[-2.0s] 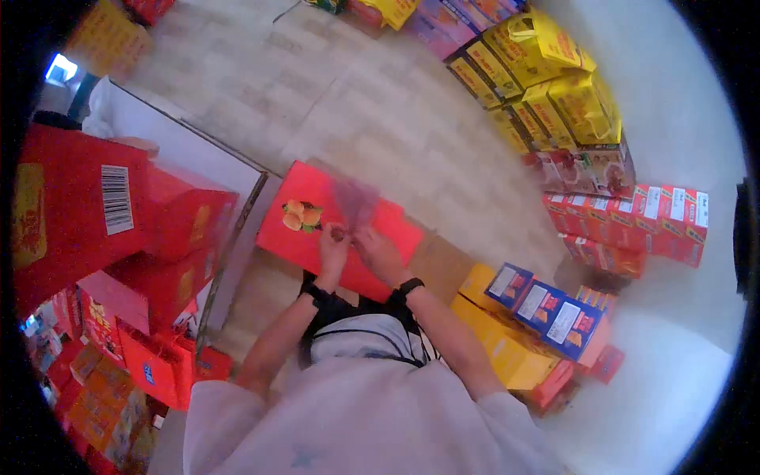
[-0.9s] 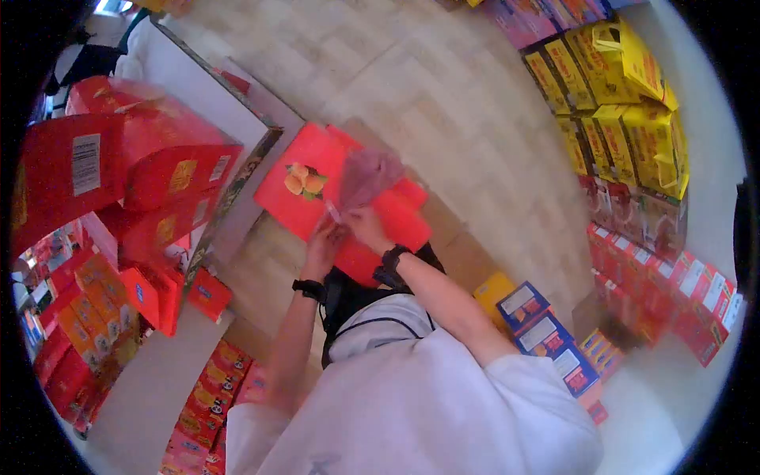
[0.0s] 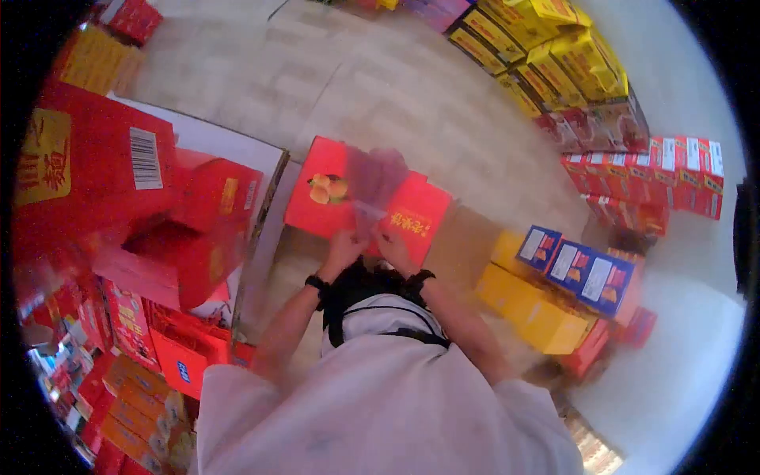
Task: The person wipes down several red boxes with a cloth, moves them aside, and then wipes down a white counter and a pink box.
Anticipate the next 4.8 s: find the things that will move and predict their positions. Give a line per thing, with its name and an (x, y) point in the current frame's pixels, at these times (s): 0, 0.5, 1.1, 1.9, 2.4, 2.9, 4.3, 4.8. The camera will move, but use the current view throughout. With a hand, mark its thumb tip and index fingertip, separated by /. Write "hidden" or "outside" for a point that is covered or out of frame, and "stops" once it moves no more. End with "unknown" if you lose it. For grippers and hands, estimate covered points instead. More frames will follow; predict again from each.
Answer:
pink cleaning cloth: (374, 182) (377, 233) (358, 328) (359, 325) (384, 247) (390, 260) (378, 237) (379, 231)
left hand: (368, 235)/(362, 237) (356, 303)/(354, 307) (343, 296)/(345, 290) (281, 342)/(281, 326) (377, 270)/(373, 251) (377, 258)/(381, 231) (369, 238)/(385, 218) (374, 242)/(379, 213)
right hand: (373, 232)/(373, 232) (372, 279)/(369, 275) (372, 363)/(366, 362) (424, 344)/(419, 323) (407, 276)/(404, 274) (411, 277)/(407, 276) (377, 198)/(374, 195) (385, 196)/(384, 189)

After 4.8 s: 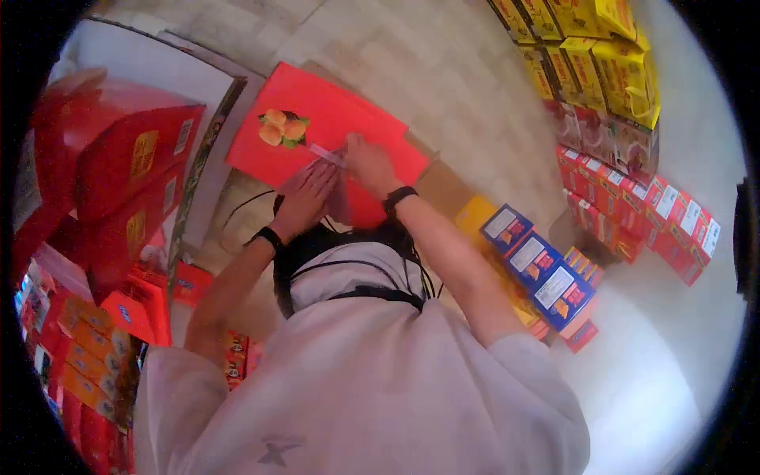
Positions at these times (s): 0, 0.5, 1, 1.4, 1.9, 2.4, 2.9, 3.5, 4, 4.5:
pink cleaning cloth: (332, 190) (331, 165) (402, 122) (530, 99) (394, 196) (421, 339) (387, 379) (456, 364) (472, 356) (543, 397)
left hand: (324, 202)/(336, 170) (328, 199)/(337, 169) (326, 186)/(339, 166) (317, 174)/(323, 159) (378, 248)/(391, 234) (396, 355)/(408, 354) (379, 351)/(387, 350) (452, 340)/(457, 340) (488, 329)/(485, 324) (560, 385)/(560, 383)
right hand: (349, 150)/(351, 140) (386, 113)/(389, 106) (513, 81)/(519, 83) (547, 142)/(548, 143) (393, 258)/(398, 253) (406, 370)/(410, 368) (399, 401)/(402, 398) (447, 394)/(448, 393) (469, 381)/(468, 380) (528, 414)/(527, 414)

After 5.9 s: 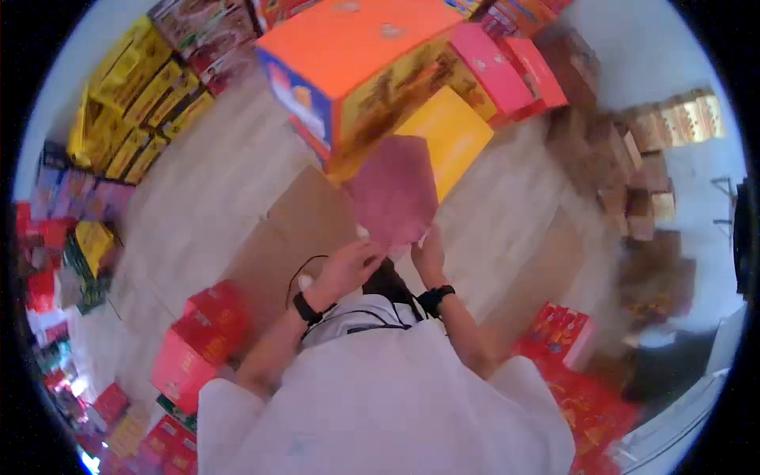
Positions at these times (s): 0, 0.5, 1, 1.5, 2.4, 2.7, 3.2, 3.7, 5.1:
pink cleaning cloth: (394, 190) (334, 329) (327, 364) (316, 413) (98, 405) (112, 350) (152, 359) (158, 368) (166, 362)
left hand: (379, 251)/(383, 243) (296, 350)/(298, 341) (301, 400)/(299, 395) (282, 431)/(279, 427) (92, 428)/(88, 424) (137, 394)/(133, 390) (166, 378)/(164, 374) (174, 382)/(168, 377) (182, 382)/(189, 387)
right hand: (415, 230)/(425, 217) (374, 308)/(376, 298) (385, 347)/(383, 343) (360, 390)/(357, 384) (95, 357)/(90, 355) (132, 322)/(127, 317) (173, 351)/(173, 347) (174, 383)/(168, 376) (184, 381)/(180, 373)

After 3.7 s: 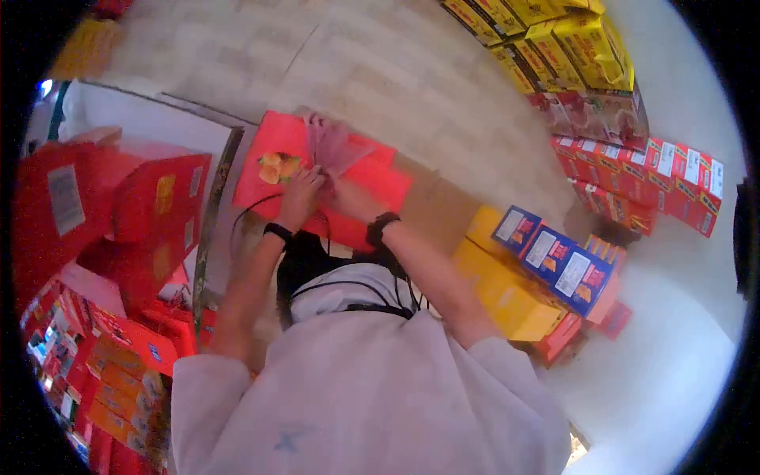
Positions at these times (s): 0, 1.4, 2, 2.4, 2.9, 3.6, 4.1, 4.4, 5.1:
pink cleaning cloth: (329, 147) (335, 155) (337, 176) (291, 259) (254, 348) (328, 233) (351, 223) (348, 218) (325, 220)
left hand: (317, 185)/(324, 172) (323, 199)/(310, 205) (325, 249)/(322, 247) (260, 330)/(263, 329) (235, 346)/(232, 338) (306, 211)/(312, 201) (324, 193)/(327, 181) (313, 185)/(322, 178) (326, 195)/(327, 189)
right hand: (328, 195)/(325, 173) (329, 204)/(329, 186) (326, 224)/(331, 230) (277, 292)/(276, 289) (274, 333)/(276, 334) (354, 228)/(346, 225) (366, 204)/(355, 209) (374, 176)/(367, 180) (357, 146)/(358, 150)

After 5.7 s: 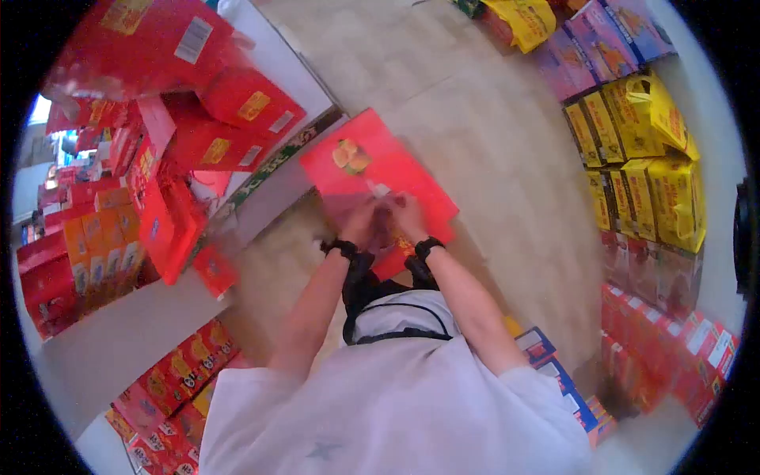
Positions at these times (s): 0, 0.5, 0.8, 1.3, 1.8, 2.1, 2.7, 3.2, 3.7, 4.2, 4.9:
pink cleaning cloth: (370, 221) (362, 212) (382, 204) (396, 224) (386, 243) (405, 240) (414, 229) (398, 208) (364, 200) (392, 190) (521, 152)
left hand: (382, 197)/(390, 193) (378, 221)/(377, 208) (390, 258)/(390, 235) (416, 253)/(418, 226) (420, 311)/(420, 298) (464, 304)/(461, 284) (472, 282)/(463, 262) (434, 228)/(421, 215) (413, 174)/(406, 182) (425, 142)/(415, 155) (522, 153)/(513, 162)
right hand: (388, 198)/(388, 195) (399, 194)/(401, 193) (443, 191)/(445, 192) (457, 263)/(460, 260) (415, 299)/(416, 293) (451, 292)/(450, 287) (472, 281)/(472, 277) (480, 201)/(483, 208) (373, 185)/(375, 187) (410, 177)/(403, 176) (498, 138)/(498, 145)

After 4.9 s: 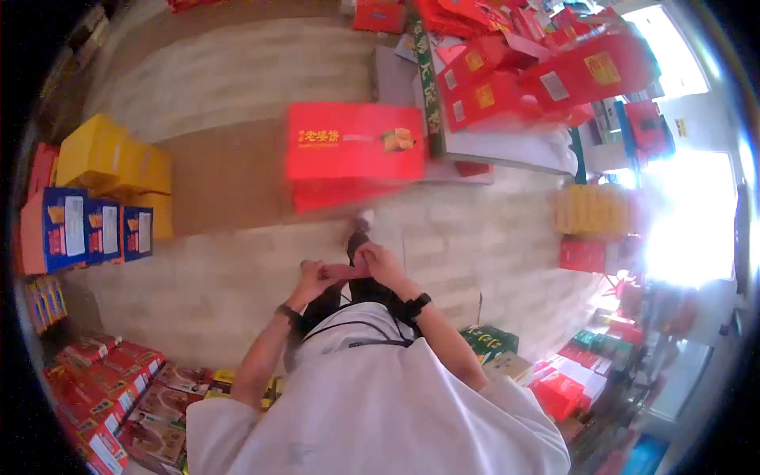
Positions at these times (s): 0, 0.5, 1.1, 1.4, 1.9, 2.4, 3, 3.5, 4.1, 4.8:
pink cleaning cloth: (342, 272) (347, 250) (392, 185) (389, 174) (368, 148) (364, 161) (358, 154) (363, 148) (357, 126) (388, 0)
left hand: (338, 276)/(333, 265) (355, 272)/(350, 239) (388, 184)/(388, 175) (387, 166)/(381, 165) (371, 134)/(369, 137) (350, 140)/(354, 131) (359, 130)/(356, 131) (372, 125)/(367, 129) (359, 102)/(359, 104) (332, 68)/(335, 64)
right hand: (366, 250)/(360, 248) (347, 251)/(338, 244) (402, 171)/(395, 166) (397, 179)/(392, 168) (369, 145)/(367, 145) (370, 154)/(373, 155) (363, 142)/(362, 140) (368, 143)/(365, 145) (362, 128)/(375, 127) (396, 6)/(403, 10)

